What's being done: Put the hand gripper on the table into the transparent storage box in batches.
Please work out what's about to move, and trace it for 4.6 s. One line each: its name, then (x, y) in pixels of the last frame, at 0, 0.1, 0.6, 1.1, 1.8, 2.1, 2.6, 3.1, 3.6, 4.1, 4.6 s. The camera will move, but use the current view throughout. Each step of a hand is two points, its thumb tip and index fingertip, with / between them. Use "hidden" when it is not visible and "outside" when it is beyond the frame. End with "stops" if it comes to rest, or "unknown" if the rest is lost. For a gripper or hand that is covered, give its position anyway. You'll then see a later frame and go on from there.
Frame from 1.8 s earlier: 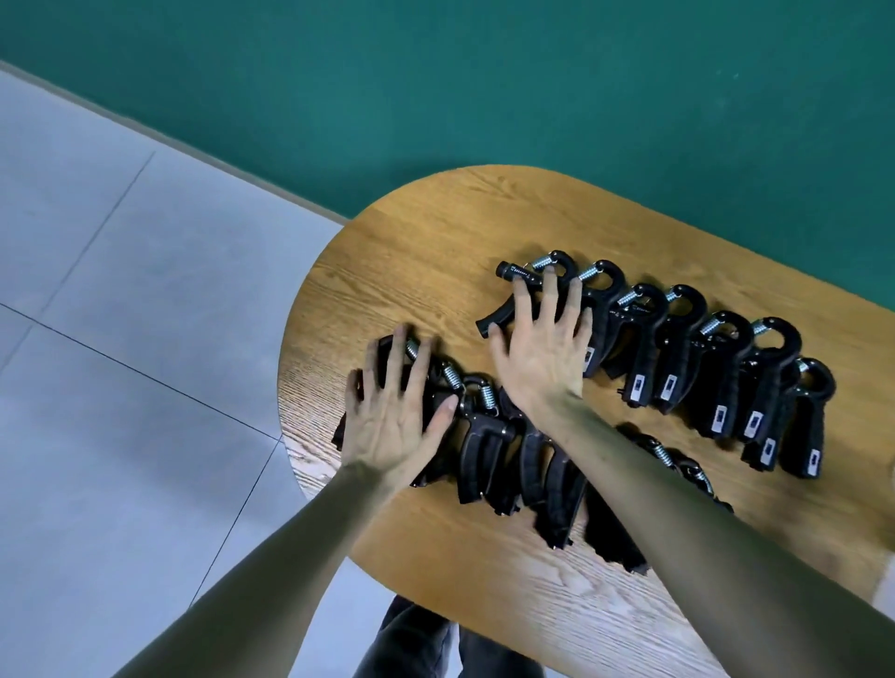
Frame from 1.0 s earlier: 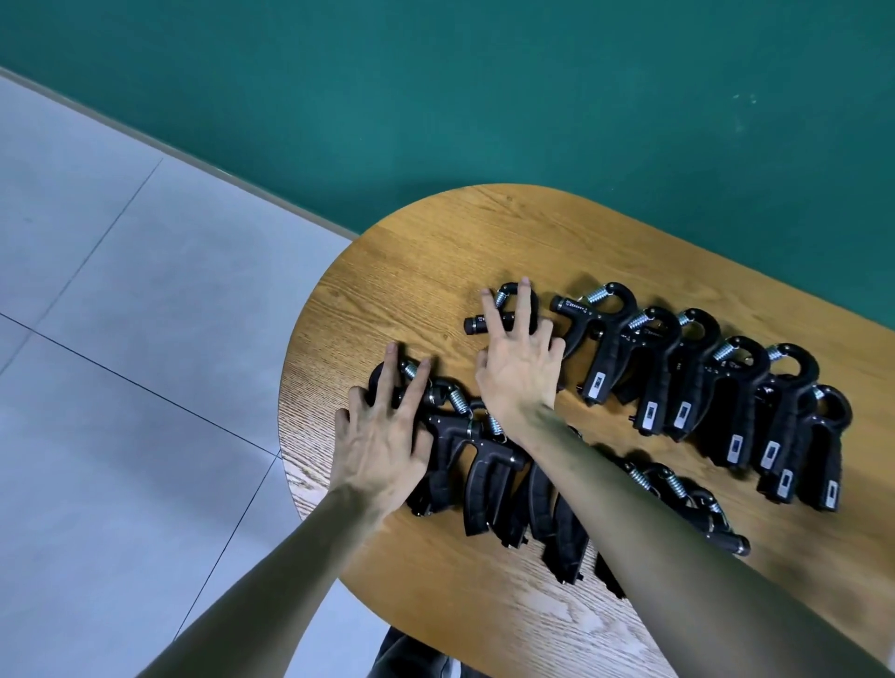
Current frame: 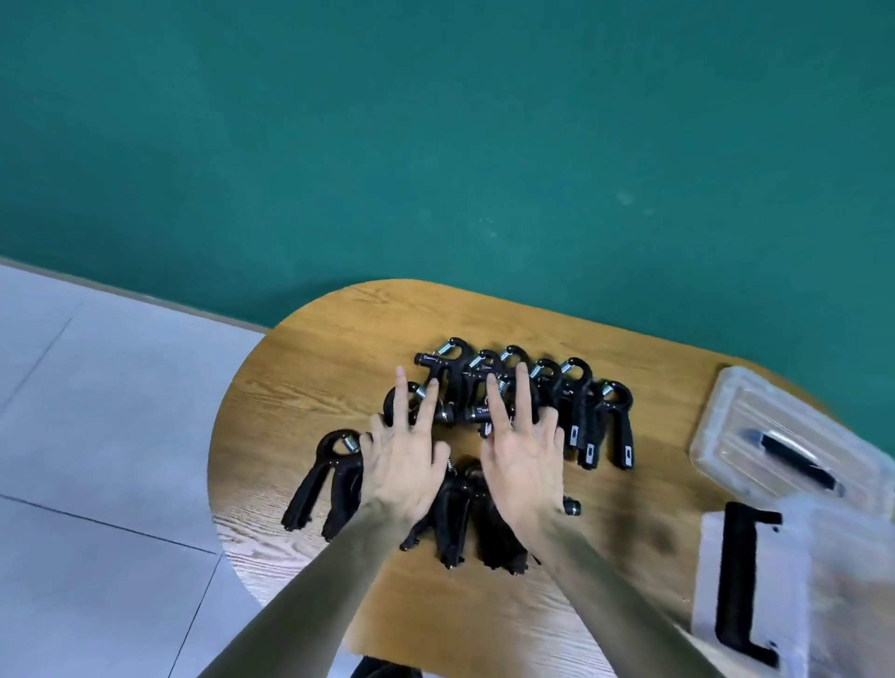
black hand gripper: (506, 422) (542, 430) (821, 505) outside outside (869, 633) (836, 613) (827, 617) stops
black hand gripper: (410, 426) (447, 431) (718, 483) outside (813, 604) (777, 596) (742, 586) (743, 587) (737, 589) (769, 600) (769, 600)
left hand: (436, 436)/(429, 376) (473, 448)/(469, 385) (729, 506)/(735, 433) outside (841, 626)/(832, 558) (804, 612)/(797, 550) (750, 610)/(768, 551) (742, 612)/(771, 550) (741, 623)/(768, 552) (884, 618)/(835, 548) (892, 564)/(817, 498)
right hand: (496, 440)/(500, 376) (529, 451)/(538, 386) (794, 522)/(817, 449) outside outside (842, 640)/(855, 589) (813, 611)/(821, 568) (809, 638)/(817, 573) (835, 655)/(821, 575) (873, 627)/(887, 576) (886, 589)/(894, 533)

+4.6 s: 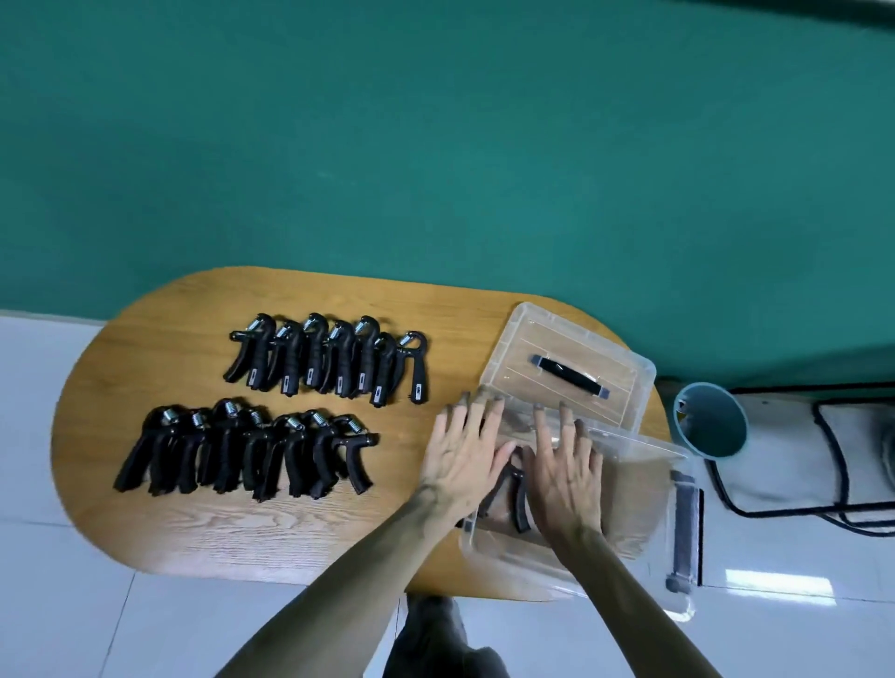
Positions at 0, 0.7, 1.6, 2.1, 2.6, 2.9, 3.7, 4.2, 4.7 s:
black hand gripper: (252, 350) (252, 350) (252, 350) (255, 342) (236, 354) (230, 353) (275, 365) (478, 385) (618, 482)
black hand gripper: (151, 445) (151, 445) (151, 445) (153, 442) (157, 445) (161, 445) (189, 427) (387, 392) (531, 454)
left hand: (510, 437)/(489, 398) (294, 426)/(278, 399) (185, 419)/(162, 400) (176, 427)/(153, 399) (175, 424)/(146, 401) (175, 435)/(148, 401) (211, 425)/(188, 377) (409, 396)/(401, 345) (545, 468)/(563, 416)
right hand: (530, 458)/(545, 416) (324, 431)/(336, 394) (217, 372)/(234, 348) (212, 365)/(227, 333) (219, 375)/(212, 335) (223, 371)/(204, 334) (279, 384)/(255, 338) (465, 407)/(472, 350) (596, 504)/(616, 448)

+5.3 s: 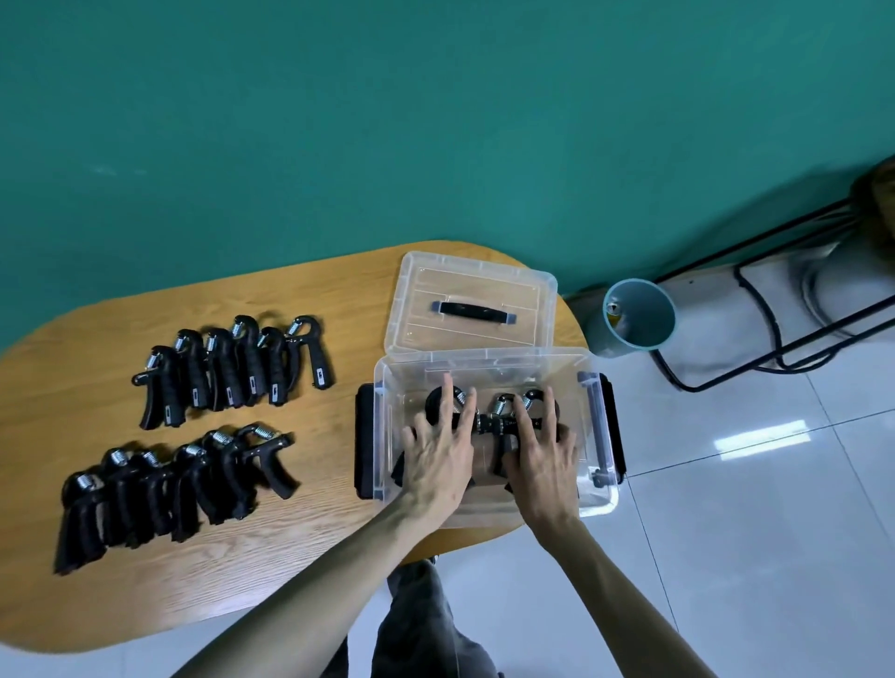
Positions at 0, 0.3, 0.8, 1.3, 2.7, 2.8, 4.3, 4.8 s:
black hand gripper: (531, 432) (522, 429) (511, 425) stops
left hand: (454, 445)/(466, 387) (447, 443)/(455, 391) (443, 442)/(447, 395) (433, 453)/(447, 400) (454, 423)/(438, 372) (438, 421)/(423, 368) (97, 488)/(51, 473) (82, 483)/(50, 469)
right hand: (520, 461)/(523, 402) (510, 450)/(508, 400) (502, 439)/(503, 395) (504, 449)/(498, 397) (477, 417)/(482, 372) (466, 414)/(471, 368) (126, 432)/(125, 395) (135, 425)/(123, 387)

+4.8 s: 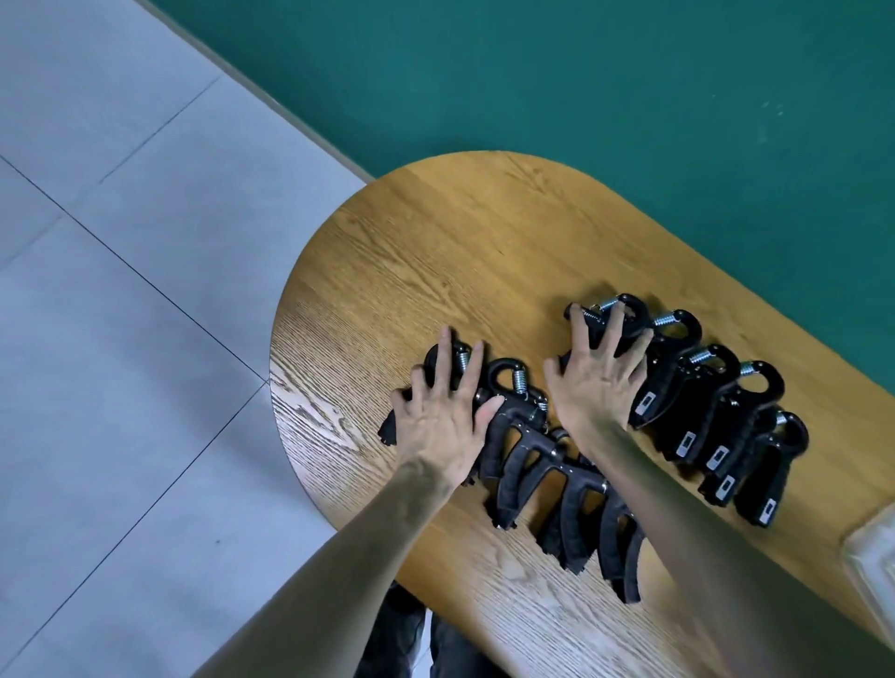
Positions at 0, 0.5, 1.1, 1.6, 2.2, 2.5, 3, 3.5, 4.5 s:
black hand gripper: (604, 335) (592, 342) (677, 403) outside outside outside outside outside outside
black hand gripper: (439, 391) (443, 389) (517, 388) (842, 561) outside outside outside outside outside
left hand: (499, 393)/(474, 338) (463, 414)/(458, 345) (540, 421)/(548, 327) (857, 587)/outside outside outside outside outside outside
right hand: (553, 360)/(579, 311) (563, 368)/(570, 309) (653, 442)/(673, 359) outside outside outside outside outside outside

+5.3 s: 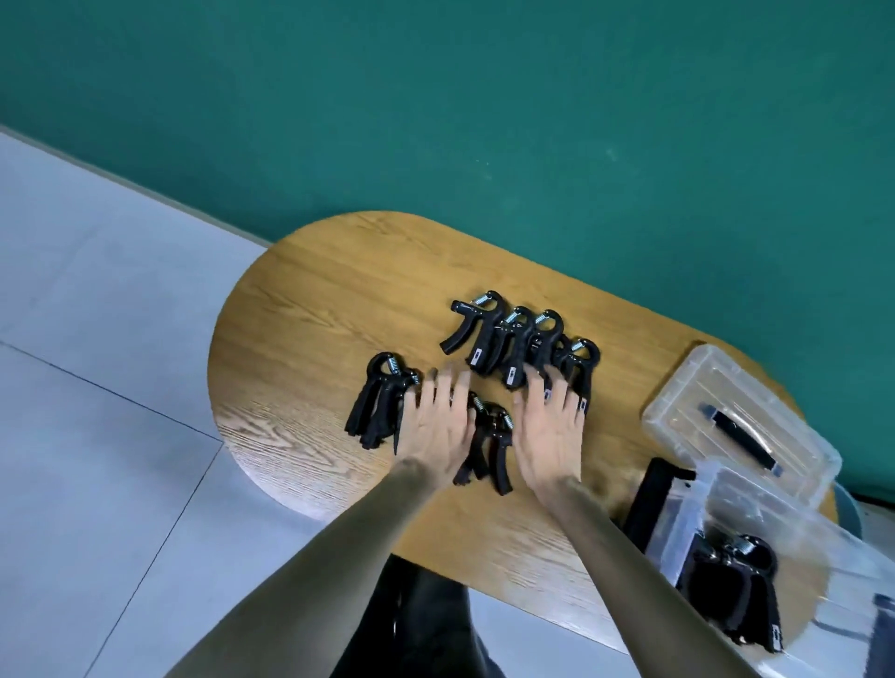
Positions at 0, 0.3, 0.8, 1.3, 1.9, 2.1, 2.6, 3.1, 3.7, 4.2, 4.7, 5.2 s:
black hand gripper: (478, 327) (478, 327) (476, 320) (453, 321) (448, 332) (455, 344) (545, 393) (776, 520) (833, 635) (784, 590) (754, 576) (753, 579)
black hand gripper: (375, 393) (375, 393) (380, 387) (379, 382) (376, 383) (378, 382) (456, 393) (690, 493) (743, 573) (707, 554) (697, 545) (715, 561)
left hand: (471, 405)/(458, 365) (418, 394)/(400, 361) (405, 389)/(380, 355) (397, 392)/(377, 349) (390, 401)/(371, 348) (396, 394)/(373, 347) (476, 407)/(456, 357) (685, 505)/(700, 443) (736, 590)/(757, 532) (703, 564)/(721, 509) (678, 559)/(715, 503) (743, 556)/(752, 508)
right hand: (522, 399)/(533, 372) (469, 370)/(486, 345) (439, 331)/(462, 302) (430, 332)/(434, 298) (432, 344)/(434, 301) (438, 358)/(439, 314) (531, 410)/(539, 357) (751, 533)/(787, 485) (813, 641)/(852, 604) (773, 597)/(796, 555) (746, 590)/(765, 547) (793, 565)/(803, 542)

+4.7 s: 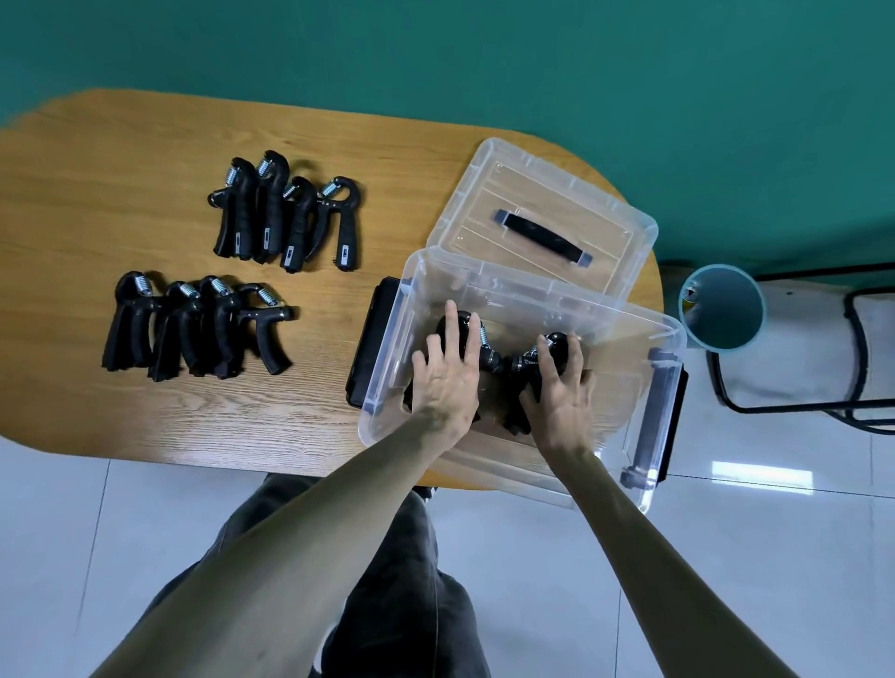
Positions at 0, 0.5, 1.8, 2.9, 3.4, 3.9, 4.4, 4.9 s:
black hand gripper: (236, 207) (236, 207) (236, 207) (227, 189) (236, 208) (377, 270) (585, 389) (567, 387)
black hand gripper: (131, 320) (131, 320) (131, 320) (101, 295) (115, 238) (234, 270) (443, 366) (454, 367)
left hand: (448, 380)/(471, 309) (481, 352)/(486, 298) (132, 293)/(102, 255) (102, 333)/(82, 248) (140, 273)/(85, 180) (261, 308)/(224, 209) (443, 390)/(451, 303) (454, 382)/(466, 313)
right hand: (532, 390)/(544, 340) (534, 345)/(553, 318) (187, 231)/(205, 200) (213, 227)/(193, 172) (213, 258)/(197, 185) (343, 319)/(343, 244) (536, 416)/(573, 349) (534, 408)/(555, 354)

